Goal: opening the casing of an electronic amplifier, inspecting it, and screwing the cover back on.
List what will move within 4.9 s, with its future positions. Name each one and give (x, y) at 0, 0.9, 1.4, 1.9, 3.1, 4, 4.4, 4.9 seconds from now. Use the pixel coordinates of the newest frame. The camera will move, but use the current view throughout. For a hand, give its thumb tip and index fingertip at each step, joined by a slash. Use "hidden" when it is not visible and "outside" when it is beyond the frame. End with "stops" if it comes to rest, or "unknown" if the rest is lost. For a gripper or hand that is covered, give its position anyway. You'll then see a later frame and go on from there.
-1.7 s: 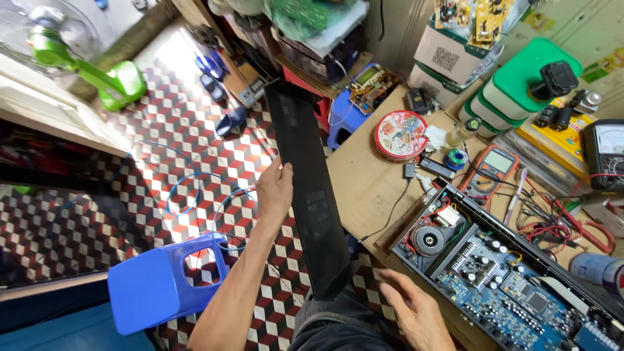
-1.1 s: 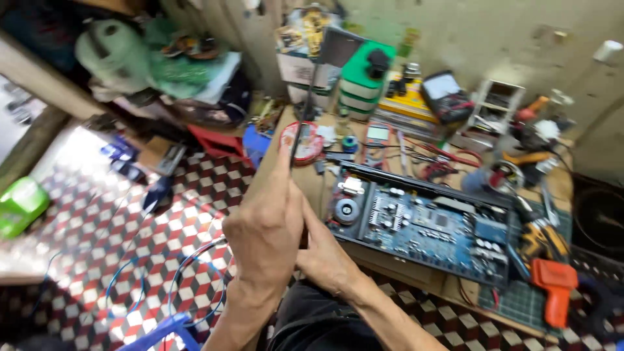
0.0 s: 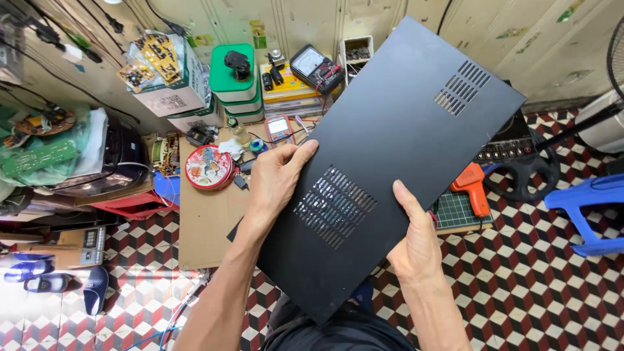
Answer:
black vented amplifier cover: (378, 168) (415, 188) (416, 188) (416, 188) (434, 171) (401, 175) (396, 209) (347, 250)
left hand: (312, 145)/(309, 162) (358, 172)/(367, 177) (362, 186)/(370, 188) (362, 185)/(365, 193) (293, 177)/(304, 168) (277, 170)/(275, 164) (282, 201)/(280, 184) (240, 252)/(242, 244)
right hand: (398, 185)/(387, 174) (449, 189)/(435, 187) (449, 187)/(436, 187) (449, 190)/(438, 186) (583, 207)/(562, 160) (518, 203)/(514, 198) (502, 237)/(475, 223) (468, 232)/(452, 245)

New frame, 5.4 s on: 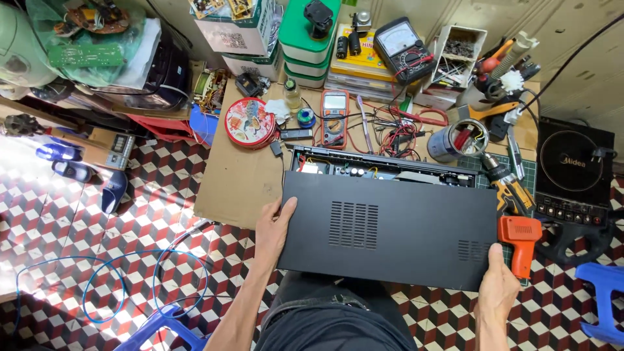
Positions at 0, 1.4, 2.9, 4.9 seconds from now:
black vented amplifier cover: (388, 231) (387, 213) (379, 217) (384, 223)
left hand: (294, 200)/(295, 195) (300, 182)/(289, 183) (296, 189)/(291, 189) (298, 232)/(294, 226)
right hand: (496, 249)/(480, 261) (488, 235)/(485, 244) (485, 232)/(478, 239) unknown

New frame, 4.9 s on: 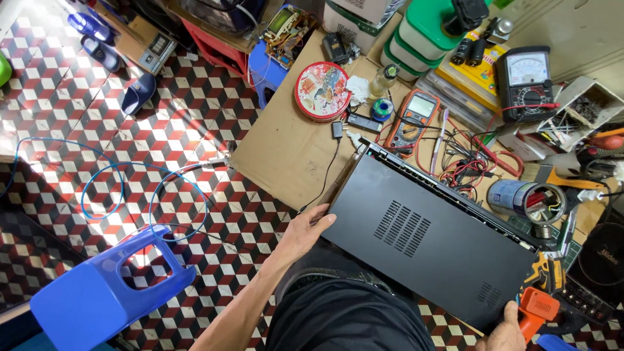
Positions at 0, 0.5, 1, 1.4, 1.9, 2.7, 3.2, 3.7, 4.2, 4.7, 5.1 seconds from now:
black vented amplifier cover: (429, 242) (422, 239) (410, 239) (410, 242) (429, 247) (442, 243) (454, 247) (422, 242) (423, 242) (431, 240) (423, 240)
left hand: (333, 216)/(326, 204) (330, 205)/(325, 196) (320, 200)/(318, 196) (318, 203)/(317, 204) (408, 195)/(406, 176) (482, 228)/(492, 207) (368, 162)/(365, 160) (353, 137)/(344, 153) (353, 139)/(347, 151) (360, 136)/(350, 145) (361, 137)/(350, 148)

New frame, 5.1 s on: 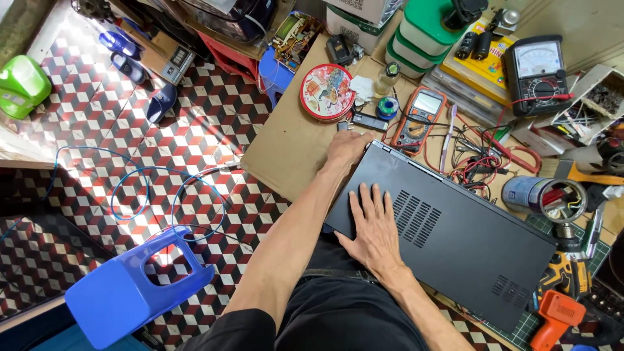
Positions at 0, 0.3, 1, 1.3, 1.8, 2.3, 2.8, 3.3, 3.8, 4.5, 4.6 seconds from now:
black vented amplifier cover: (441, 234) (443, 240) (446, 242) (456, 236) (435, 226) (442, 231) (444, 228) (447, 229) (470, 234) (484, 235) (483, 234)
left hand: (373, 134)/(363, 146) (373, 136)/(364, 145) (374, 139)/(373, 141) (381, 145)/(379, 145) (351, 134)/(351, 135) (364, 139)/(359, 138) (364, 137)/(359, 137) (366, 139)/(359, 138) (400, 146)/(387, 139) (583, 294)/(620, 246) (593, 269)/(615, 224)
right hand: (338, 235)/(352, 192) (338, 239)/(350, 197) (338, 239)/(352, 201) (343, 244)/(359, 202) (531, 293)/(537, 293) (582, 248)/(562, 247) (576, 243)/(555, 242) (581, 241)/(559, 241) (592, 239)/(564, 240) stops

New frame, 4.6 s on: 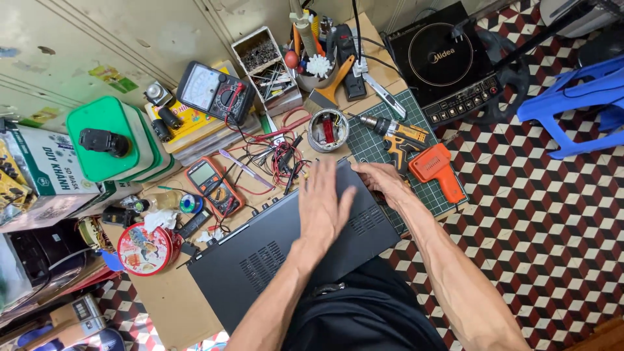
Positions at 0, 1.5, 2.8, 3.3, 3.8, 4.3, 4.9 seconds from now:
black vented amplifier cover: (293, 250) (299, 248) (256, 280) (247, 304) (248, 308) (270, 295) (278, 269)
amplifier chassis with circuit boards: (268, 208) (268, 208) (268, 208) (234, 279) (243, 275) (286, 226) (260, 224)
left hand: (362, 201)/(339, 164) (338, 184)/(340, 171) (178, 273)/(182, 261) (197, 341)/(201, 319) (204, 344)/(209, 318) (199, 319)/(198, 294) (192, 325)/(185, 315)
right hand: (355, 168)/(356, 175) (380, 251)/(382, 249) outside/(189, 324) (212, 317)/(212, 285) (220, 321)/(223, 288) (317, 331)/(337, 303) (468, 248)/(472, 231)

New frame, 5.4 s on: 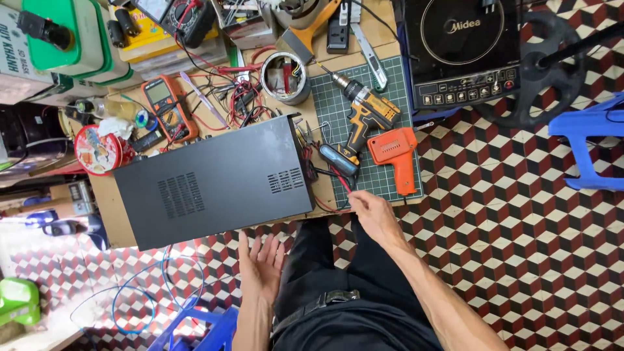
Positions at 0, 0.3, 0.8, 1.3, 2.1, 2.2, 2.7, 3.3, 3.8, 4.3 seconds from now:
black vented amplifier cover: (216, 182) (219, 178) (222, 183) (225, 187) (232, 189) stops
amplifier chassis with circuit boards: (304, 161) (305, 159) (314, 174) (317, 179) (321, 176) stops
small metal screws: hidden hidden hidden hidden hidden hidden (347, 232) (365, 269) (342, 292) (344, 312)
left hand: (239, 238)/(257, 236) (252, 203)/(270, 204) (252, 213)/(268, 221) (253, 217)/(273, 217) (264, 247)/(279, 247) (284, 256)/(294, 263) (339, 246)/(343, 229) (360, 288)/(357, 268) (330, 309)/(338, 288) (324, 326)/(343, 312)
right hand: (352, 200)/(350, 196) (343, 206)/(343, 200) (344, 196)/(347, 185) (348, 196)/(351, 194) (350, 205)/(347, 201) (351, 203)/(350, 199) (358, 230)/(351, 234) (375, 261)/(371, 272) (368, 288)/(352, 278) (369, 312)/(356, 297)

